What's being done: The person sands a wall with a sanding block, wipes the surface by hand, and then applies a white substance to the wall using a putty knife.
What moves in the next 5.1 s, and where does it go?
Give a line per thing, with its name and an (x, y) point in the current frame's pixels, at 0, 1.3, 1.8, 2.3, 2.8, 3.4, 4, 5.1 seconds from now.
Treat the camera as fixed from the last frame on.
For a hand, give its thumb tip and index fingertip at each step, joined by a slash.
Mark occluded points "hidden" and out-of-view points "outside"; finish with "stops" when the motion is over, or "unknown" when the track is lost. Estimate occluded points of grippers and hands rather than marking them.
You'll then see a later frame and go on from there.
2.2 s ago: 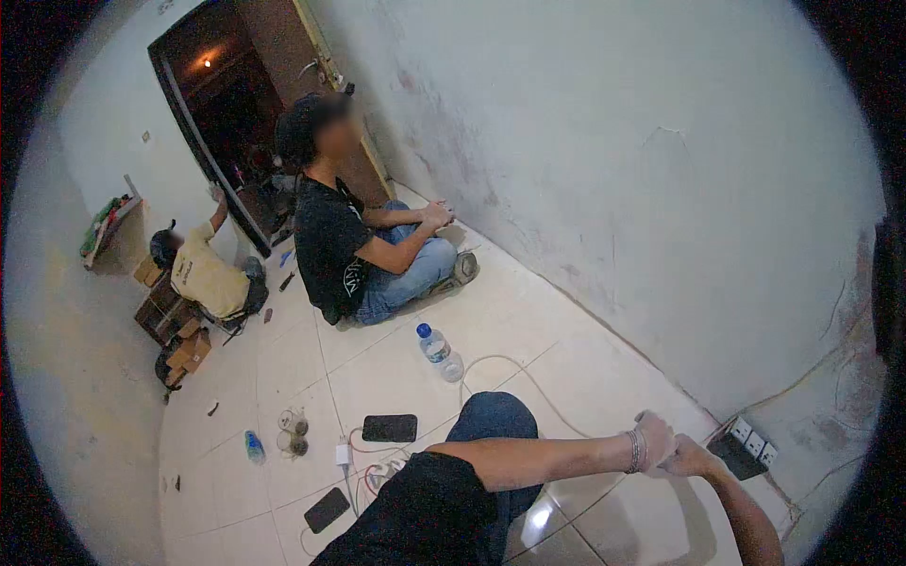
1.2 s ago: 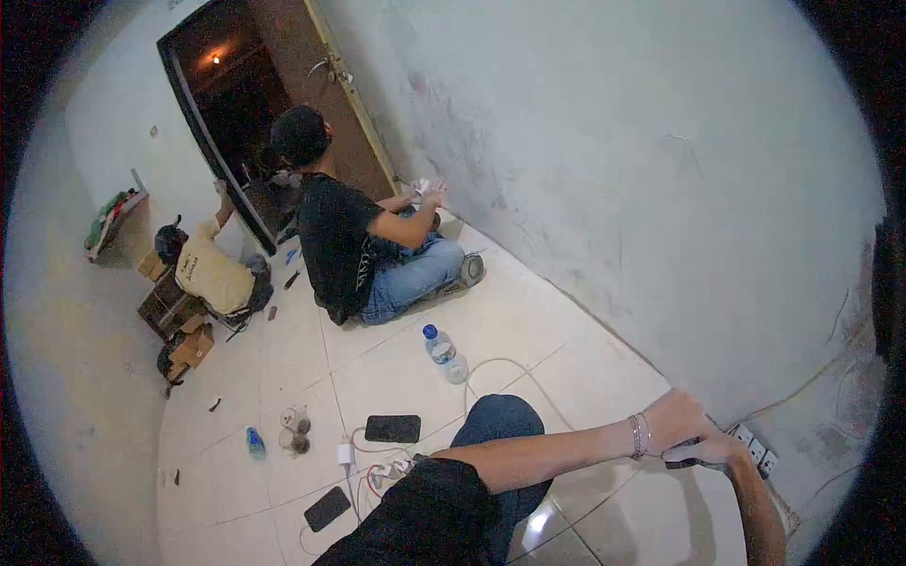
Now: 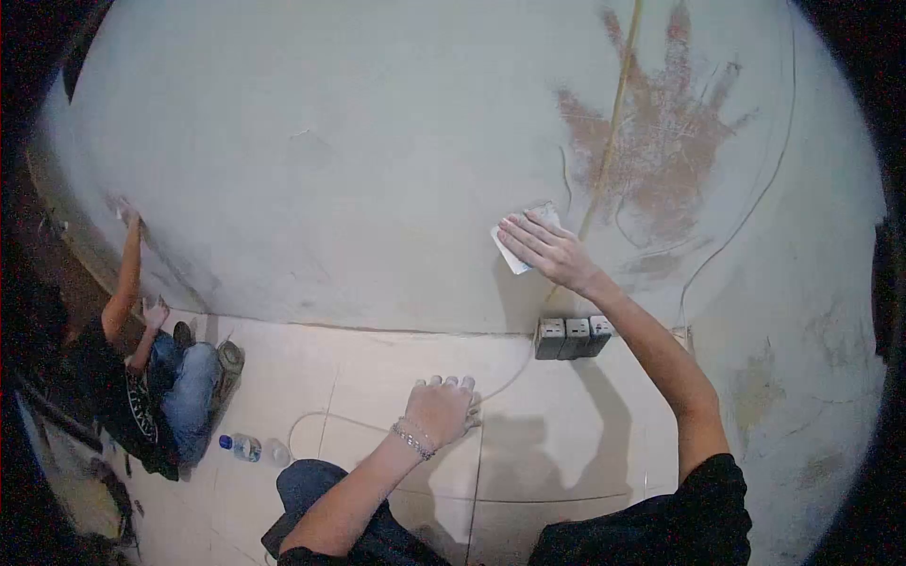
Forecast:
white sandpaper sheet: (525, 239) (550, 123) (558, 127) (565, 142) (565, 140) (570, 145) (547, 109) (545, 91)
left hand: (475, 420)/(461, 394) (471, 452)/(456, 418) (473, 453)/(459, 416) (475, 450)/(462, 413) (473, 450)/(460, 411) (474, 446)/(459, 412) (475, 445)/(461, 410) (495, 439)/(484, 407)
right hand: (528, 255)/(505, 230) (552, 138)/(538, 101) (560, 139)/(545, 102) (566, 152)/(552, 117) (569, 152)/(552, 119) (568, 156)/(552, 124) (550, 123)/(533, 84) (560, 124)/(537, 84)

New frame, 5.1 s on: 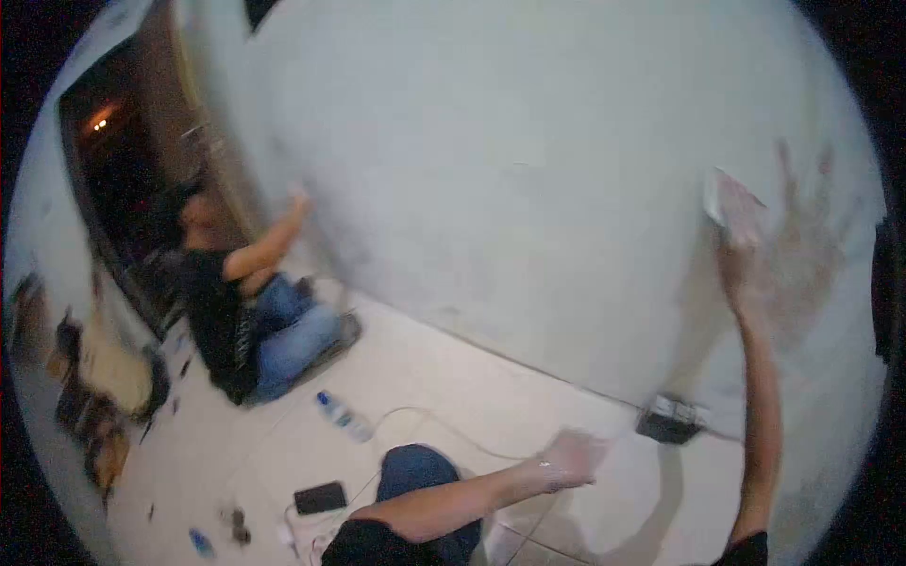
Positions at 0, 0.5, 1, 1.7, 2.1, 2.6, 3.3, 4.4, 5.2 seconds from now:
white sandpaper sheet: (731, 201) (732, 205) (735, 210) (737, 240) (739, 208) (739, 219) (739, 223) (730, 195) (738, 221)
left hand: (592, 481)/(595, 451) (584, 487)/(585, 454) (580, 490)/(582, 457) (579, 491)/(577, 456) (578, 493)/(576, 458) (576, 492)/(578, 463) (590, 483)/(583, 461) (578, 495)/(580, 462) (578, 501)/(582, 467)
right hand: (734, 232)/(727, 194) (732, 224)/(725, 187) (732, 226)/(729, 191) (736, 256)/(731, 219) (740, 230)/(734, 190) (739, 238)/(729, 200) (740, 247)/(732, 206) (730, 222)/(720, 179) (738, 243)/(731, 204)

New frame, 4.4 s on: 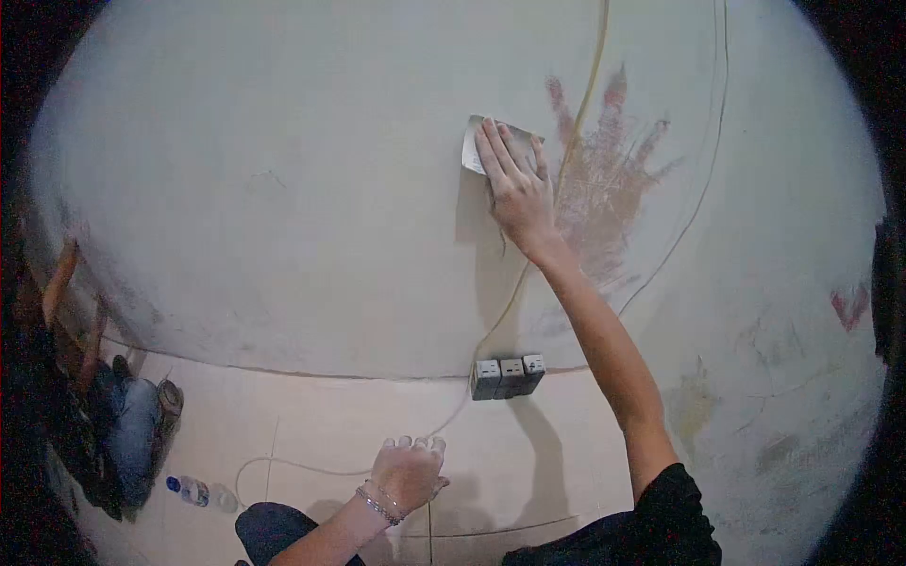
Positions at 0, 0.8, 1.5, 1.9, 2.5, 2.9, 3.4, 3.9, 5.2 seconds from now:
white sandpaper sheet: (497, 147) (510, 169) (510, 157) (502, 146) (518, 172) (517, 163) (403, 286) hidden (420, 418)
left hand: (448, 482)/(430, 451) (452, 488)/(435, 456) (455, 491)/(439, 458) (457, 494)/(438, 463) (459, 494)/(437, 463) (475, 487)/(458, 460) (446, 439)/(435, 424) (429, 429)/(413, 414) (398, 394)/(388, 391)
right hand: (501, 173)/(484, 134) (514, 191)/(500, 155) (517, 180)/(499, 144) (507, 172)/(493, 135) (532, 193)/(507, 158) (520, 208)/(507, 178) (448, 298)/(439, 285) (449, 399)/(456, 383) (432, 420)/(406, 416)

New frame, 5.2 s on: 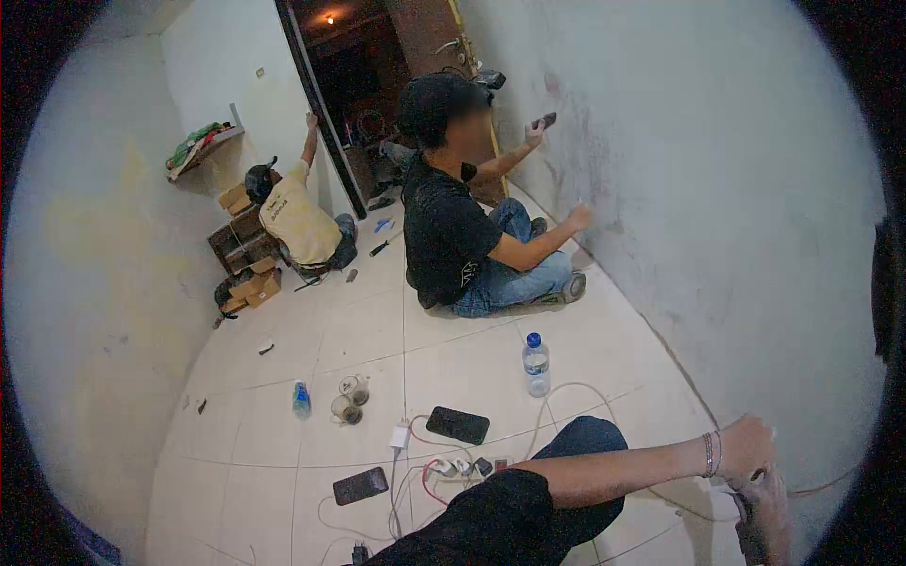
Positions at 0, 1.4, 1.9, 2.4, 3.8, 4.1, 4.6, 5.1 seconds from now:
white sandpaper sheet: (739, 495) (758, 484) (763, 478) (775, 476) (770, 484) stops
left hand: (752, 467)/(749, 458) (762, 476)/(759, 456) (764, 476)/(766, 451) (762, 472)/(761, 463) (758, 473)/(762, 463) (756, 478)/(762, 464) (760, 489)/(764, 466) (760, 499)/(758, 464)

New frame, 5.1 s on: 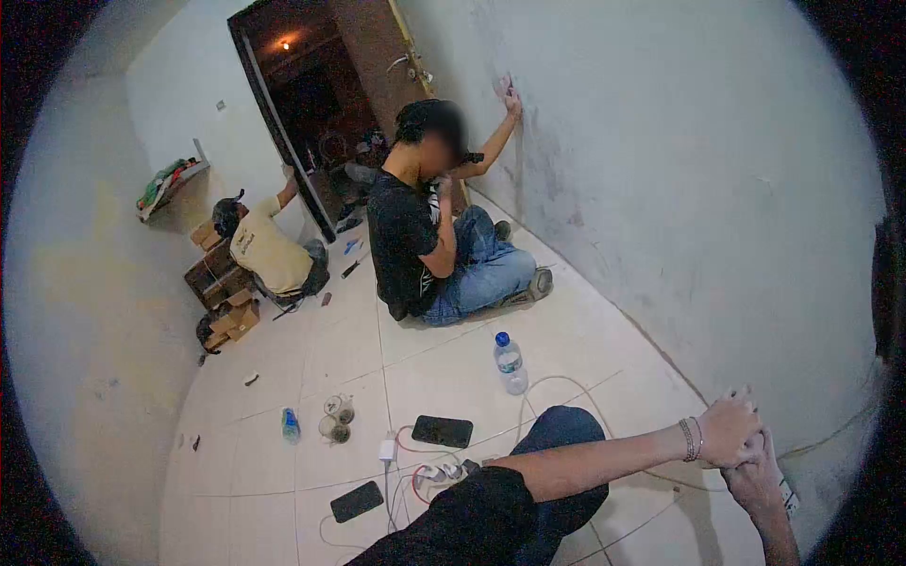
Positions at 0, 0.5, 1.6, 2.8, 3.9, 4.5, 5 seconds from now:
white sandpaper sheet: (763, 446) hidden (749, 452) (758, 439) (759, 440) (749, 451) (749, 459)
left hand: (752, 462)/(744, 427) (748, 453)/(751, 431) (743, 465)/(738, 438) (742, 452)/(741, 420) (731, 449)/(747, 427) (739, 445)/(741, 438) (715, 470)/(724, 458)
right hand: (724, 466)/(722, 451) (717, 460)/(723, 431) (731, 473)/(730, 456) (757, 468)/(759, 448) (752, 452)/(758, 435) (740, 462)/(746, 447) (739, 480)/(738, 463)

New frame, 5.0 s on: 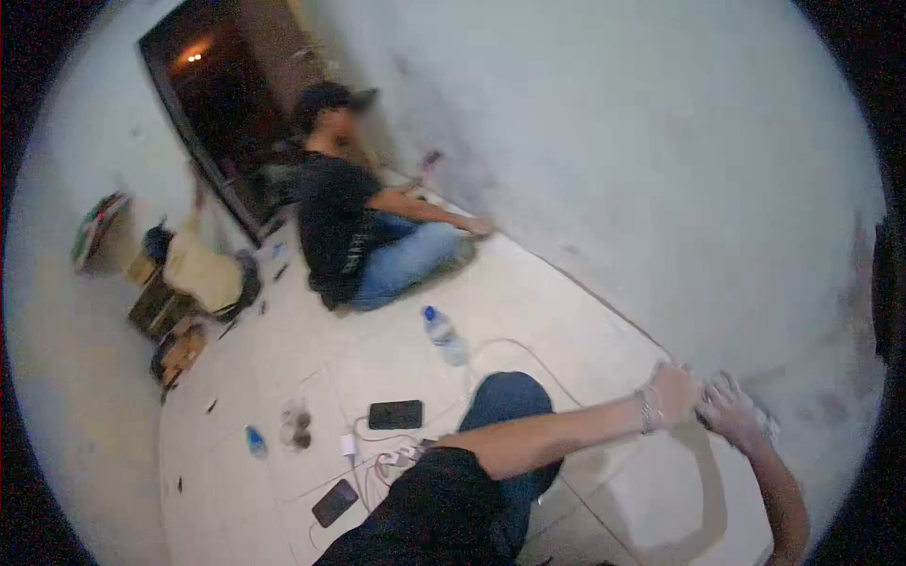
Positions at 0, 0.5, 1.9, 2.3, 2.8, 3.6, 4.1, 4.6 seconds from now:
white sandpaper sheet: (711, 395) (745, 371) (757, 476) (728, 507) (725, 497) (780, 469) (831, 373) (845, 344)
left hand: (674, 411)/(681, 398) (670, 516)/(694, 489) (690, 485)/(702, 471) (693, 465)/(700, 457) (724, 459)/(732, 440) (695, 474)/(710, 445) (683, 436)/(690, 412) (683, 445)/(689, 419)
right hand: (704, 416)/(699, 401) (746, 393)/(746, 361) (751, 500)/(759, 472) (720, 527)/(730, 504) (721, 520)/(729, 497) (768, 483)/(789, 460) (819, 395)/(835, 365) (834, 356)/(851, 332)

